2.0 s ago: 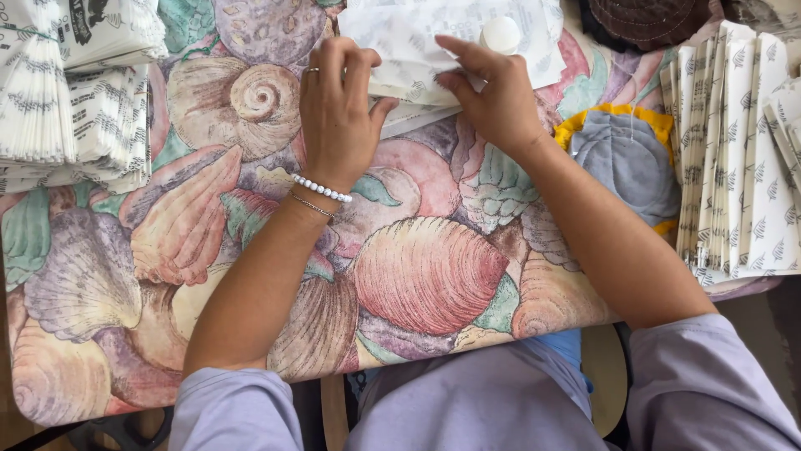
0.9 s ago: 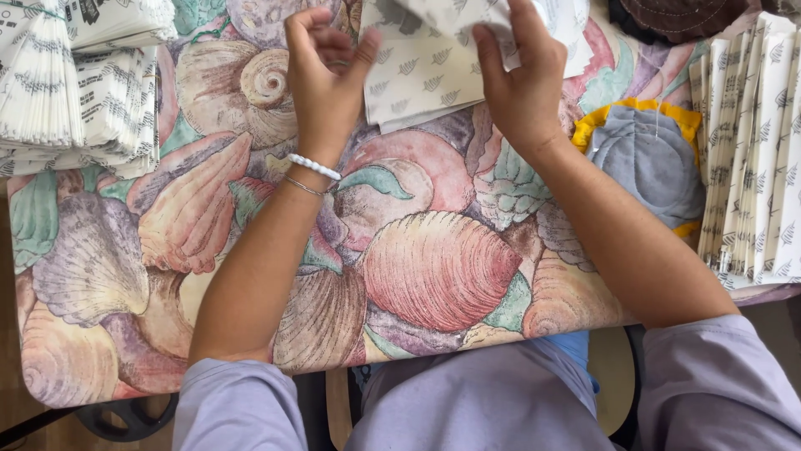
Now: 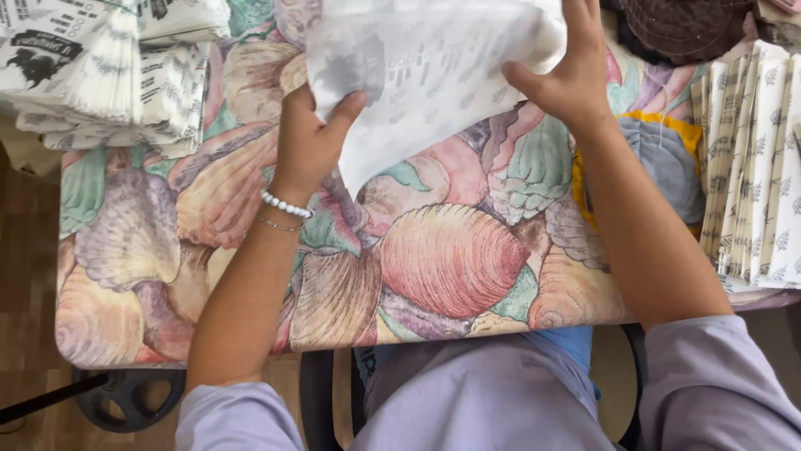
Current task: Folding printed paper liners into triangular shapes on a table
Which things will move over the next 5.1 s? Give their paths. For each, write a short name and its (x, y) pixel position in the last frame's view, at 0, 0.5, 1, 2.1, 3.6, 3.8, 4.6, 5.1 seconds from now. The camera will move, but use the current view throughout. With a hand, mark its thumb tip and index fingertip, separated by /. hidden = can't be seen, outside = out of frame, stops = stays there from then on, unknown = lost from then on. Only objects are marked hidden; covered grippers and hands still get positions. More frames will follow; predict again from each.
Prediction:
white printed paper liner: (419, 78) (402, 104) (414, 102) (421, 101) (405, 104) (413, 180) (463, 237) (459, 261)
left hand: (364, 93)/(361, 82) (328, 129)/(330, 109) (323, 134)/(325, 119) (334, 131)/(337, 118) (340, 142)/(344, 125) (352, 212)/(366, 189) (380, 203)/(379, 197) (374, 204)/(377, 201)
right hand: (509, 64)/outside (500, 98)/(517, 50) (507, 112)/(538, 46) (504, 112)/(535, 55) (467, 41)/(476, 57) (470, 82)/(473, 95) (453, 178)/(455, 179) (454, 183)/(456, 185)

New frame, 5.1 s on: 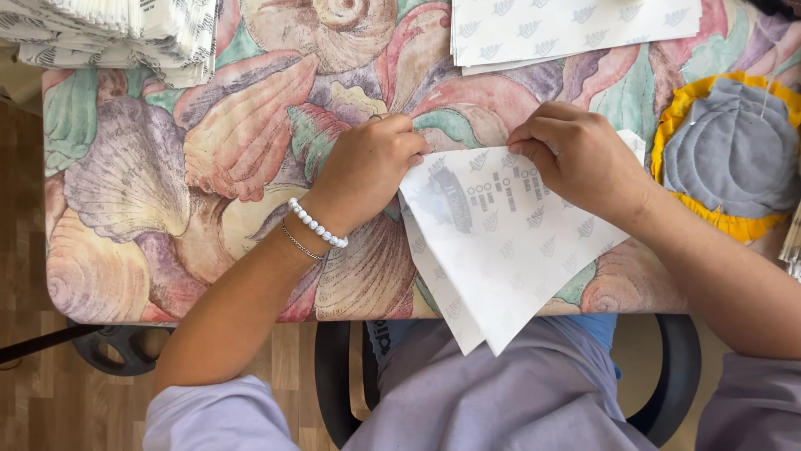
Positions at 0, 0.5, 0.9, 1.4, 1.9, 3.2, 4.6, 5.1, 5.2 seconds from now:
white printed paper liner: (511, 232) (503, 231) (505, 228) (498, 230) (499, 233) (519, 219) (513, 230) (522, 224) (523, 220)
left hand: (416, 159)/(420, 156) (409, 152)/(405, 165) (390, 149)/(395, 170) (415, 157)/(416, 161) (416, 160)/(408, 172) (405, 172)/(410, 143) (415, 173)/(446, 153) (428, 234)/(448, 155) (427, 235)/(444, 157)
right hand: (515, 141)/(517, 142) (513, 143)/(515, 142) (558, 138)/(508, 140) (543, 149)/(471, 146) (529, 154)/(456, 150) (549, 144)/(475, 145) (551, 144)/(502, 146) (582, 136)/(526, 141) (598, 134)/(546, 143)

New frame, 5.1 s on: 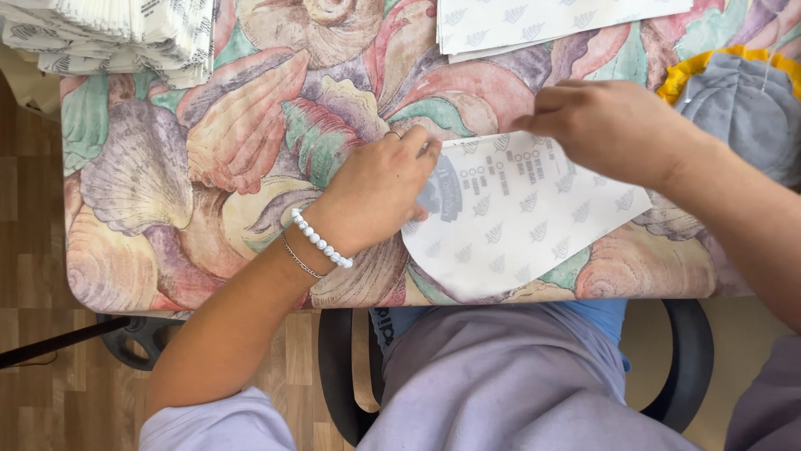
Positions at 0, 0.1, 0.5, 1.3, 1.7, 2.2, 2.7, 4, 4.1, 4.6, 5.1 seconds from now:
white printed paper liner: (513, 210) (514, 207) (514, 202) (512, 214) (519, 210) (516, 215) (518, 217) (504, 209) (500, 212) (506, 213) (511, 234)
left hand: (420, 223)/(436, 144) (420, 224)/(432, 147) (416, 220)/(429, 145) (446, 197)/(452, 139) (449, 184)/(454, 136) (458, 198)/(472, 139) (487, 191)/(495, 131) (465, 198)/(452, 136) (464, 196)/(456, 138) (464, 198)/(461, 136) (465, 197)/(462, 136)
right hand: (571, 120)/(515, 128) (587, 117)/(535, 129) (622, 122)/(579, 115) (619, 140)/(554, 128) (616, 137)/(527, 126) (610, 134)/(519, 133) (617, 139)/(553, 129) (602, 145)/(580, 126) (573, 144)/(561, 132) (587, 140)/(561, 131) (511, 164)/(501, 156)

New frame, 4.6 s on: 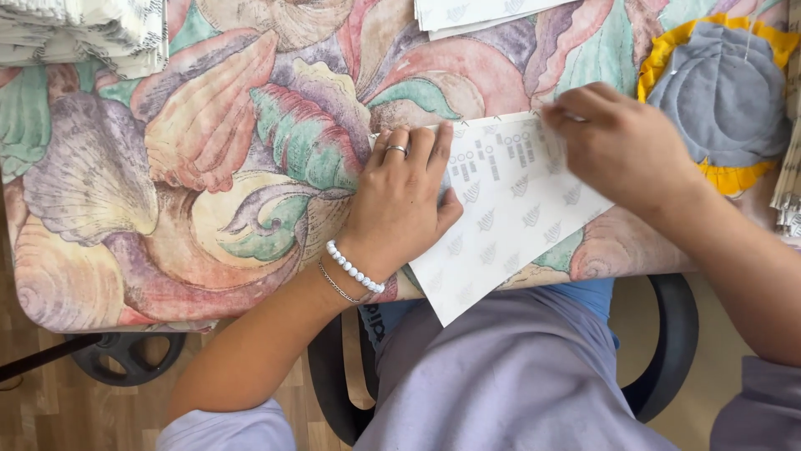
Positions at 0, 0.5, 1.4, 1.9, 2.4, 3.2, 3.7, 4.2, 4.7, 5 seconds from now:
white printed paper liner: (494, 203) (501, 224) (585, 128) (525, 25) (578, 190) (513, 142) (552, 152) (543, 158) stops
left hand: (451, 190)/(445, 125) (452, 189)/(446, 125) (517, 140)/(501, 128) (448, 112)/(442, 67) (357, 175)/(408, 107) (391, 146)/(397, 148) (423, 214)/(433, 199) (423, 226)/(430, 224) stops
right hand: (573, 124)/(545, 115) (497, 152)/(486, 144) (752, 54)/outside (552, 70)/(576, 23) (613, 133)/(540, 85) (490, 207)/(494, 205) (485, 243)/(473, 222) (486, 222)/(470, 211) (534, 199)/(513, 201) (540, 200)/(515, 199)

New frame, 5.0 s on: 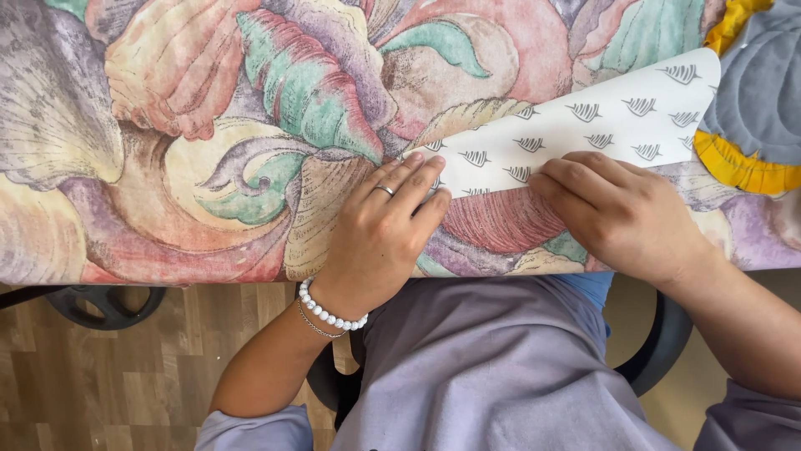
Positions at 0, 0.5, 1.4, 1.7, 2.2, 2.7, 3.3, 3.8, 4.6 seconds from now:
white printed paper liner: (576, 133) (574, 133) (575, 134) (576, 135) (571, 132) (568, 129) (576, 122) (551, 130) (574, 125)
left hand: (433, 201)/(440, 194) (436, 201)/(443, 193) (442, 213)/(458, 190) (447, 213)/(461, 190) (457, 199)/(460, 190) (453, 197)/(453, 198) (448, 199)/(462, 187) (449, 196)/(461, 189) (466, 181)/(498, 184)
right hand: (565, 181)/(536, 177) (557, 185)/(540, 181) (623, 170)/(602, 165) (608, 177)/(594, 168) (572, 185)/(550, 176) (618, 172)/(602, 164) (531, 165)/(507, 135) (628, 96)/(595, 73) (663, 161)/(635, 157)

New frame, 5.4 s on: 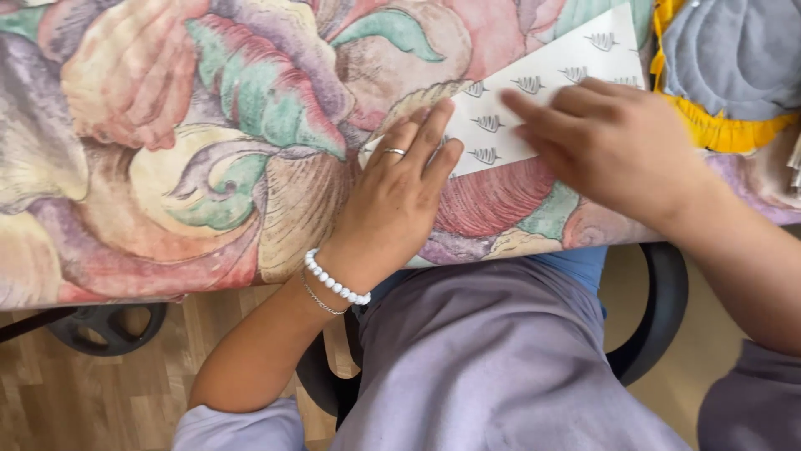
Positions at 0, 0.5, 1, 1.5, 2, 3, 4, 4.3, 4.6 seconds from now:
white printed paper liner: (523, 110) (533, 106) (522, 125) (626, 145) outside hidden hidden hidden hidden
left hand: (429, 168)/(455, 149) (435, 163)/(454, 148) (433, 156)/(463, 64) (552, 148)/(504, 161) outside outside outside outside outside
right hand: (523, 132)/(511, 98) (619, 19)/(675, 41) (492, 94)/(501, 60) (635, 122)/(655, 134) outside outside outside outside outside

